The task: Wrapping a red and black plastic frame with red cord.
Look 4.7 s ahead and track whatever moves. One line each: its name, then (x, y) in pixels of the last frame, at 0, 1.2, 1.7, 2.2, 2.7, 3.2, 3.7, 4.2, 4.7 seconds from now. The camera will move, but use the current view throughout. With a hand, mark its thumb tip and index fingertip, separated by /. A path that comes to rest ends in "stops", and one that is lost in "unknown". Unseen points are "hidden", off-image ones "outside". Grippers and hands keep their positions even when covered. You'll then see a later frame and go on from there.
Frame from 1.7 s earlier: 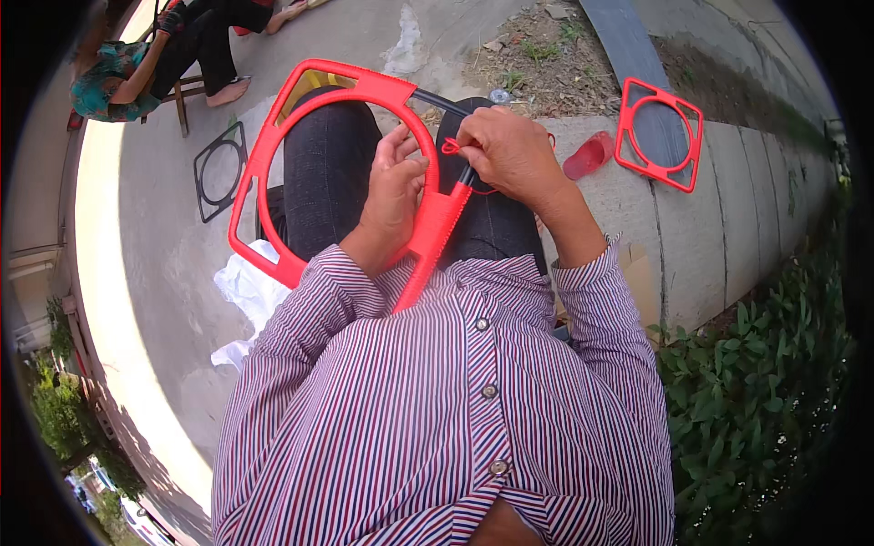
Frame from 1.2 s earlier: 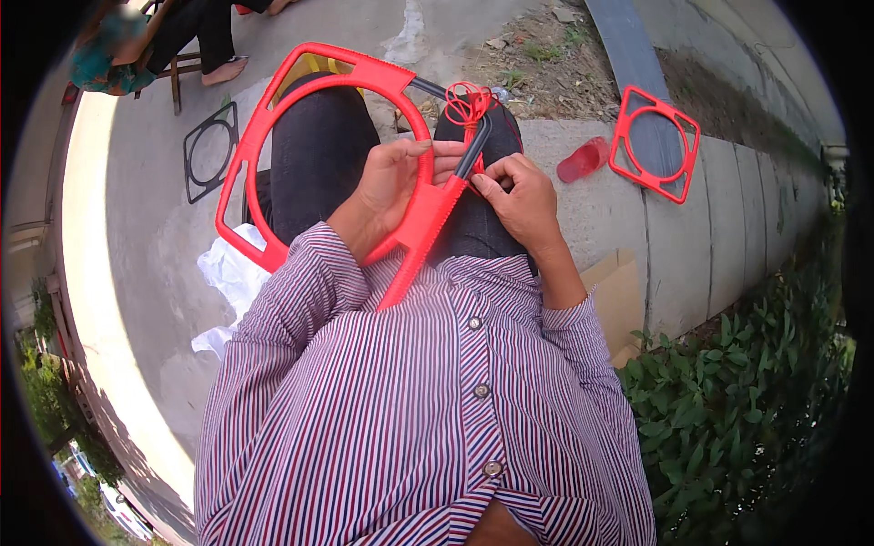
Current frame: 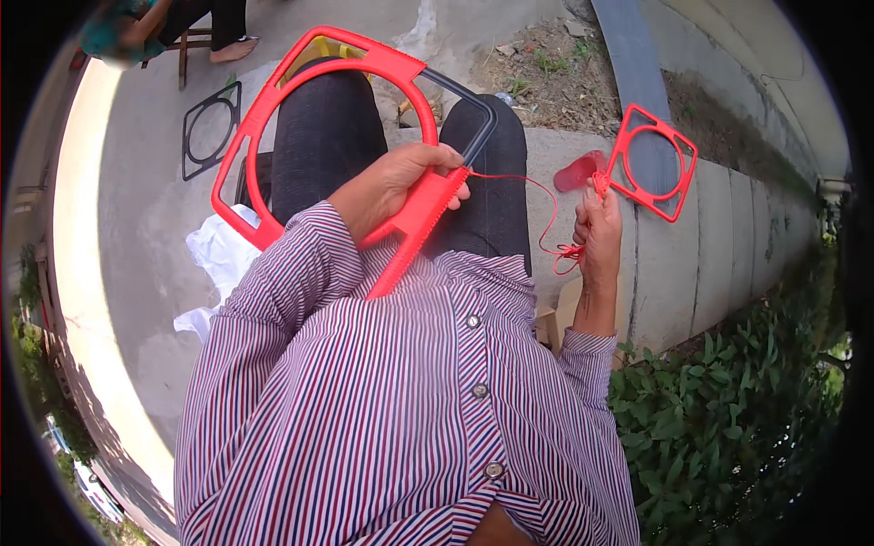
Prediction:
red and black plastic frame: (350, 150) (367, 142) (370, 140) (357, 154) (354, 153) stops
bundle of red cord: (584, 221) (452, 121) (468, 114) (627, 275) (505, 188) (565, 224) (485, 141) (501, 150) (607, 244)
left hand: (458, 158)/(459, 160) (411, 139)/(419, 148) (418, 136)/(428, 144) (450, 155)/(445, 160) (453, 153)/(455, 156) (446, 152)/(448, 156) (432, 137)/(450, 128) (447, 145)/(465, 151) (463, 163)/(462, 170)
right hand: (576, 192)/(569, 192) (433, 139)/(438, 114) (455, 124)/(457, 115) (670, 264)/(665, 252) (495, 194)/(489, 206) (565, 187)/(556, 186) (488, 128)/(489, 122) (516, 178)/(518, 169) (629, 196)/(627, 190)

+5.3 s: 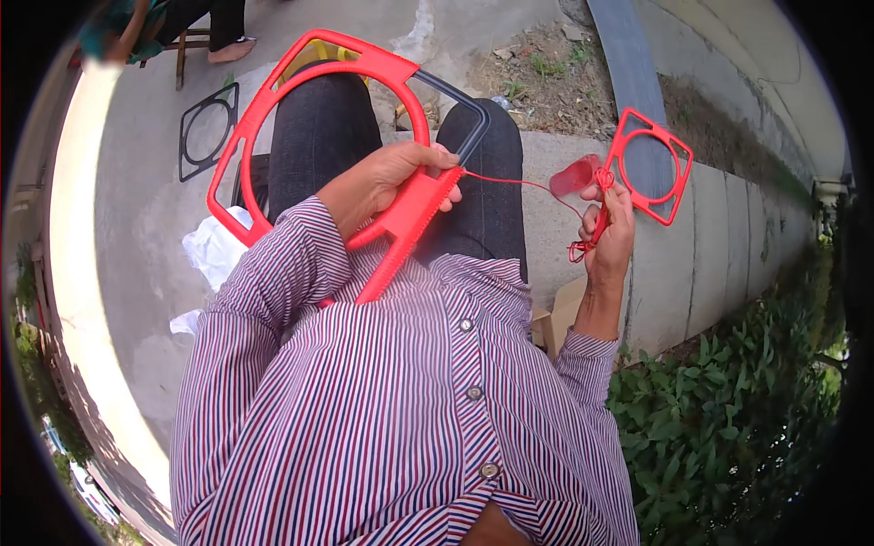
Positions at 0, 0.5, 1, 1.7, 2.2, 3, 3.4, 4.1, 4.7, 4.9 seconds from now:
bundle of red cord: (598, 222) (484, 184) (496, 170) (498, 217) (556, 224) (495, 140) (610, 259) (571, 221) (489, 163) (486, 150)
left hand: (454, 154)/(450, 158) (459, 172)/(456, 179) (459, 167)/(456, 175) (461, 167)/(458, 172) (447, 161)/(450, 162) (444, 150)/(460, 160) (454, 171)/(451, 176) (449, 162)/(447, 168) (460, 172)/(456, 176) (461, 171)/(458, 176)
right hand: (595, 187)/(596, 184) (483, 158)/(488, 113) (534, 199)/(530, 197) (488, 203)/(483, 211) (565, 181)/(553, 177) (489, 179)/(499, 173) (635, 279)/(635, 247) (585, 201)/(578, 196) (470, 166)/(474, 139) (479, 147)/(480, 122)

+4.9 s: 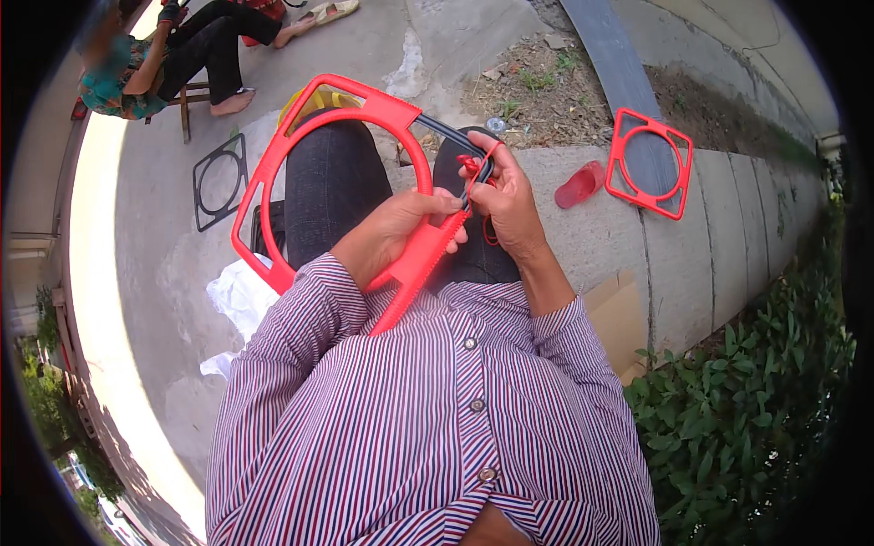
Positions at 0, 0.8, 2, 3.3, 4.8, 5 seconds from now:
red and black plastic frame: (358, 198) (344, 202) (347, 199) (346, 195) (321, 188) (330, 192)
bundle of red cord: (478, 177) (541, 304) (473, 164) (499, 198) (457, 204) (482, 193)
left hand: (457, 201)/(456, 206) (438, 168)/(441, 179) (426, 167)/(458, 174) (426, 172)/(438, 172) (388, 178)/(444, 176) (400, 163)/(444, 159)
right hand: (470, 176)/(469, 152) (558, 292)/(550, 300) (474, 200)/(488, 192) (532, 175)/(526, 154) (436, 212)/(444, 204) (482, 181)/(477, 185)

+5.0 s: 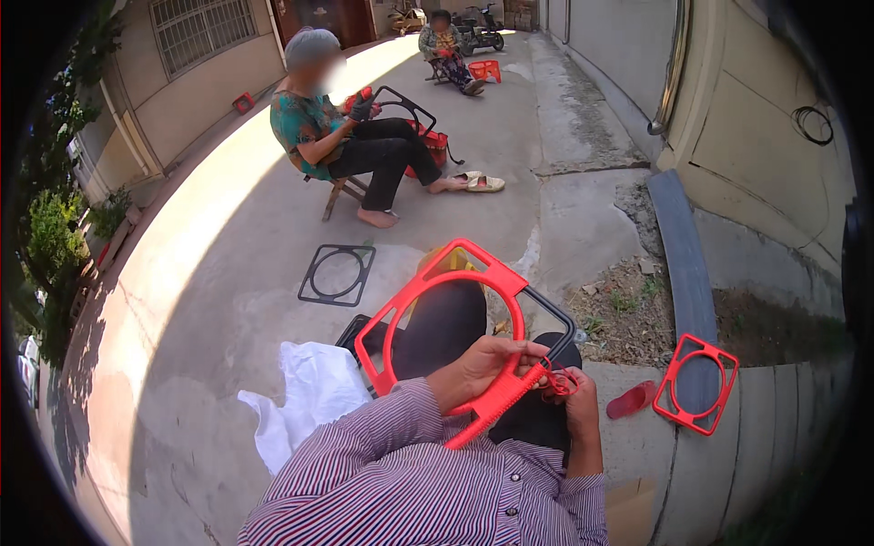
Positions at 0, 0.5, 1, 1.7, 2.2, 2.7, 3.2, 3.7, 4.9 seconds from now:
bundle of red cord: (554, 385) (595, 394) (579, 402) (557, 400) (594, 405) (571, 376) (569, 363) (555, 368) (547, 372)
left hand: (516, 343)/(544, 351) (533, 356)/(524, 318) (554, 408)/(560, 394) (547, 406)/(551, 395) (520, 352)/(523, 347) (539, 378)/(540, 373) (542, 367)/(542, 363) stops
right hand: (558, 376)/(553, 378) (607, 393)/(600, 385) (578, 403)/(573, 397) (562, 408)/(569, 392) (616, 388)/(616, 383) (590, 365)/(591, 359) (584, 356)/(586, 350) (574, 366)/(579, 354) (549, 382)/(559, 362)

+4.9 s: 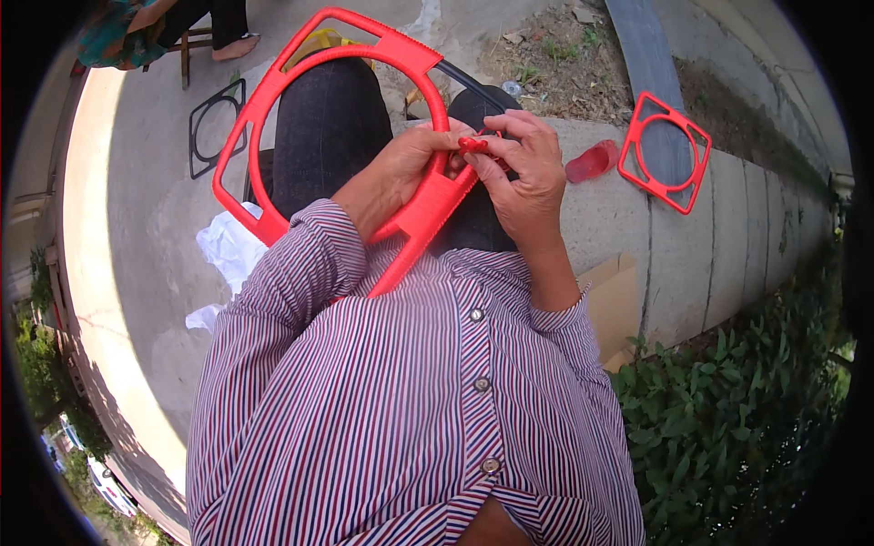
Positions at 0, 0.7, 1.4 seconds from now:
red and black plastic frame: (355, 147) (349, 147) (329, 157)
bundle of red cord: (472, 145) (515, 198) (615, 248)
left hand: (463, 133)/(463, 131) (469, 143)/(472, 154) (440, 137)/(444, 144)
right hand: (480, 157)/(487, 127) (498, 196)/(500, 210) (645, 225)/(628, 211)

